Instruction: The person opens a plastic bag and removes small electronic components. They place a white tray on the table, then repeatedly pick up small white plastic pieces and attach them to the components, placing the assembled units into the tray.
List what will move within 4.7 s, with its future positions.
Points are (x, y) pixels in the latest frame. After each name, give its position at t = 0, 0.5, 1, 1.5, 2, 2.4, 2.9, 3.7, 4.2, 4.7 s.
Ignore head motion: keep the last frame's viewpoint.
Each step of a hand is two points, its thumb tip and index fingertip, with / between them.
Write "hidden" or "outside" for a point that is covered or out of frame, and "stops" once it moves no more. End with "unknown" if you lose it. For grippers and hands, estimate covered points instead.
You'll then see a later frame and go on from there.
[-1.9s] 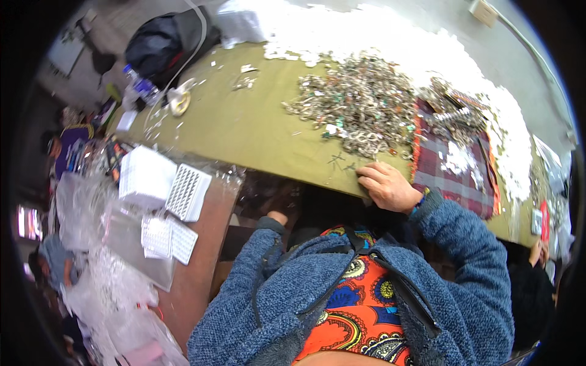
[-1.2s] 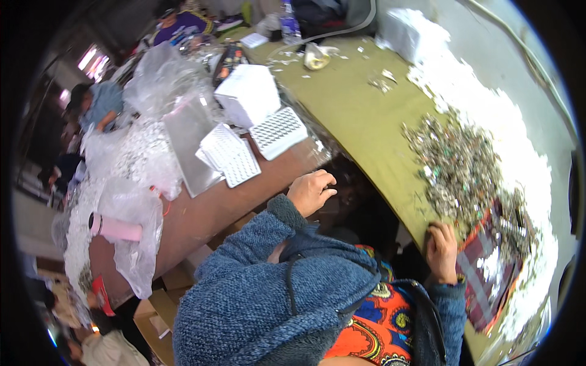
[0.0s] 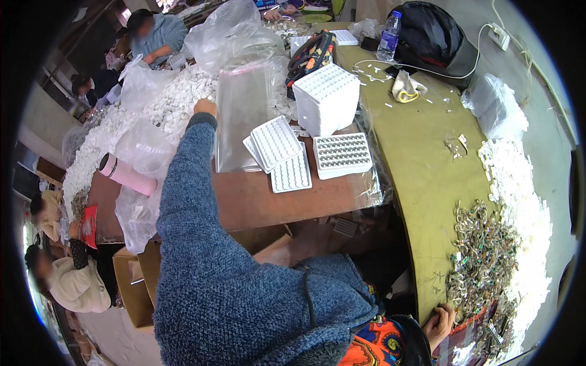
clear plastic bag: (243, 115) (248, 97) (252, 106) (242, 100) (193, 5) (521, 190) (410, 231) (407, 224) (415, 277) (387, 303)
left hand: (213, 101)/(209, 106) (266, 90)/(250, 87) (251, 87)/(252, 89) (212, 58)/(214, 59) outside (429, 162)/(433, 131) (381, 274)/(386, 277) (379, 272)/(385, 272) (388, 305)/(395, 291) (336, 320)/(356, 293)
right hand: (438, 318)/(438, 311) (437, 319)/(438, 312) (438, 320)/(439, 312) (438, 319)/(439, 312) (438, 316)/(439, 310) (437, 320)/(441, 314) (403, 297)/(438, 272) (412, 283)/(409, 273) (417, 318)/(421, 317) (322, 288)/(329, 279)

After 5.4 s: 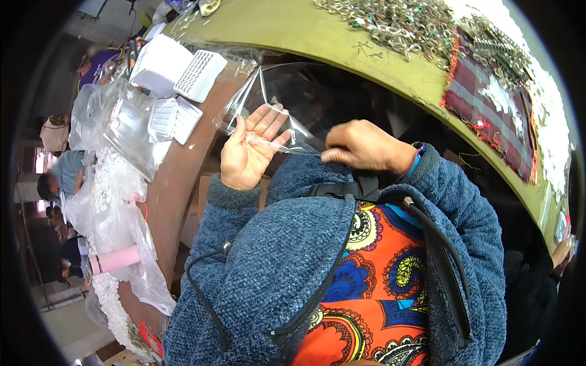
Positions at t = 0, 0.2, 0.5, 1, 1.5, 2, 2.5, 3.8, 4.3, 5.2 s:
clear plastic bag: (279, 108) (284, 96) (283, 94) (287, 91) (277, 93) (296, 105) (300, 104) (317, 104) (321, 102) (311, 114)
left hand: (237, 114)/(268, 105) (250, 108)/(283, 101) (252, 111)/(285, 105) (266, 111)/(298, 104) (258, 104)/(285, 99) (302, 118)/(306, 115) (273, 116)/(275, 108) (286, 126)/(275, 88) (279, 76)/(282, 79) (303, 115)/(301, 103)
right hand: (325, 156)/(338, 150) (301, 143)/(307, 124) (302, 147)/(296, 132) (298, 124)/(299, 116) (307, 133)/(302, 119) (314, 116)/(305, 124) (354, 81)/(348, 71) (352, 78)/(347, 89) (349, 113)/(343, 110) (315, 102)/(320, 115)

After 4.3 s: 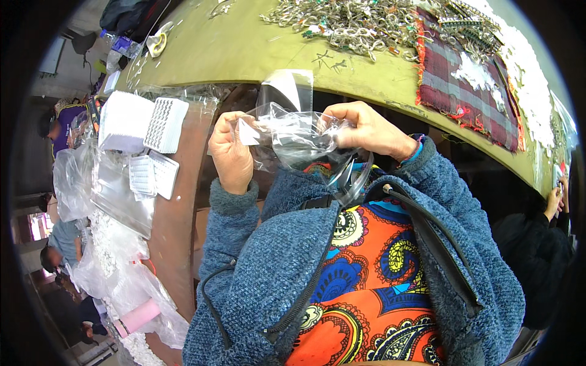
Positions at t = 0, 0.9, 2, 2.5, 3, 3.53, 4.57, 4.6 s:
clear plastic bag: (293, 133) (285, 147) (259, 126) (247, 128) (307, 139) (227, 97) (220, 14) (222, 17)
left hand: (244, 116)/(248, 117) (277, 147)/(273, 137) (198, 131)/(205, 131) (206, 98)/(213, 99) (258, 143)/(254, 133) (172, 95)/(168, 103) (246, 31)/(241, 32) (249, 24)/(247, 26)
right hand: (323, 139)/(317, 133) (287, 136)/(295, 145) (313, 152)/(315, 148) (289, 178)/(295, 147) (312, 121)/(319, 115) (277, 117)/(288, 94) (245, 7)/outside (246, 9)/outside

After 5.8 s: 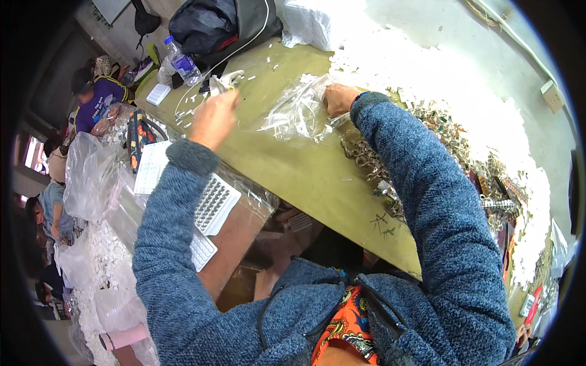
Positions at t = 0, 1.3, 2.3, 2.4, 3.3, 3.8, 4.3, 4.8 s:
clear plastic bag: (299, 110) (309, 84) (288, 95) (301, 97) (315, 143) (331, 232) (360, 272) (373, 292)
left hand: (227, 109)/(233, 105) (302, 95)/(298, 94) (322, 135)/(322, 134) (329, 121)/(329, 119) (295, 106)/(293, 119) (316, 235)/(331, 231) (285, 242)/(311, 241) (343, 305)/(340, 304)
right hand: (331, 107)/(332, 101) (313, 115)/(305, 103) (315, 102)/(307, 99) (334, 78)/(325, 73) (392, 69)/(382, 86) (365, 269)/(367, 247) (405, 257)/(404, 259) (436, 280)/(434, 273)

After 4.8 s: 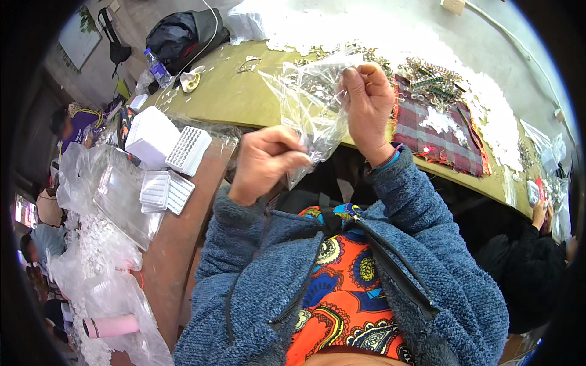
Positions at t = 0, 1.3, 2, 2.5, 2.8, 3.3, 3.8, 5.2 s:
clear plastic bag: (313, 110) (296, 59) (369, 37) (319, 43) (352, 41) (337, 96) (400, 42) (260, 52)
left hand: (303, 154)/(298, 149) (250, 68)/(264, 76) (334, 31)/(339, 42) (274, 21)/(283, 30) (282, 37)/(293, 44) (286, 60)/(291, 63) (388, 45)/(397, 33) (254, 88)/(245, 50)
right hand: (349, 71)/(347, 72) (318, 93)/(326, 75) (385, 58)/(386, 54) (427, 58)/(418, 54) (394, 73)/(399, 63) (397, 68)/(413, 44) (399, 39)/(401, 34) (282, 57)/(279, 32)

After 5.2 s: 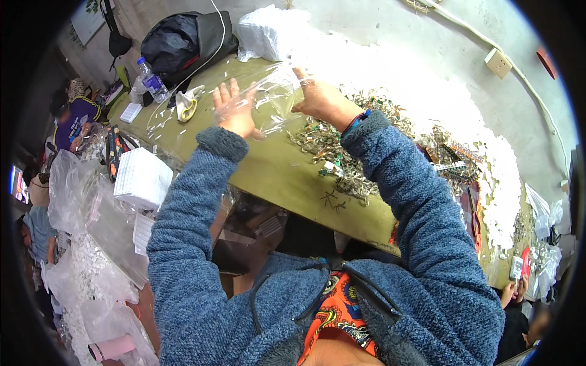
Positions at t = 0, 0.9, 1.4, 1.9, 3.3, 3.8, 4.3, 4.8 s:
clear plastic bag: (268, 96) (246, 87) (236, 96) (250, 104) stops
white plastic slotted tray: (144, 231) (144, 231) (144, 231) (144, 231) (142, 236) (122, 245) (137, 237) (136, 237)
left hand: (257, 136)/(252, 85) (283, 103)/(278, 106) (288, 83)/(285, 73) (305, 125)/(307, 121) (142, 245)/(139, 246) (128, 261)/(123, 262) (149, 253)/(143, 248) (148, 250)/(139, 250)
right hand: (294, 105)/(296, 69) (252, 115)/(244, 116) (275, 98)/(259, 97) (296, 111)/(299, 103) (292, 209)/(285, 209) (294, 213)/(285, 216) (294, 214)/(286, 217) (294, 217)/(285, 221)

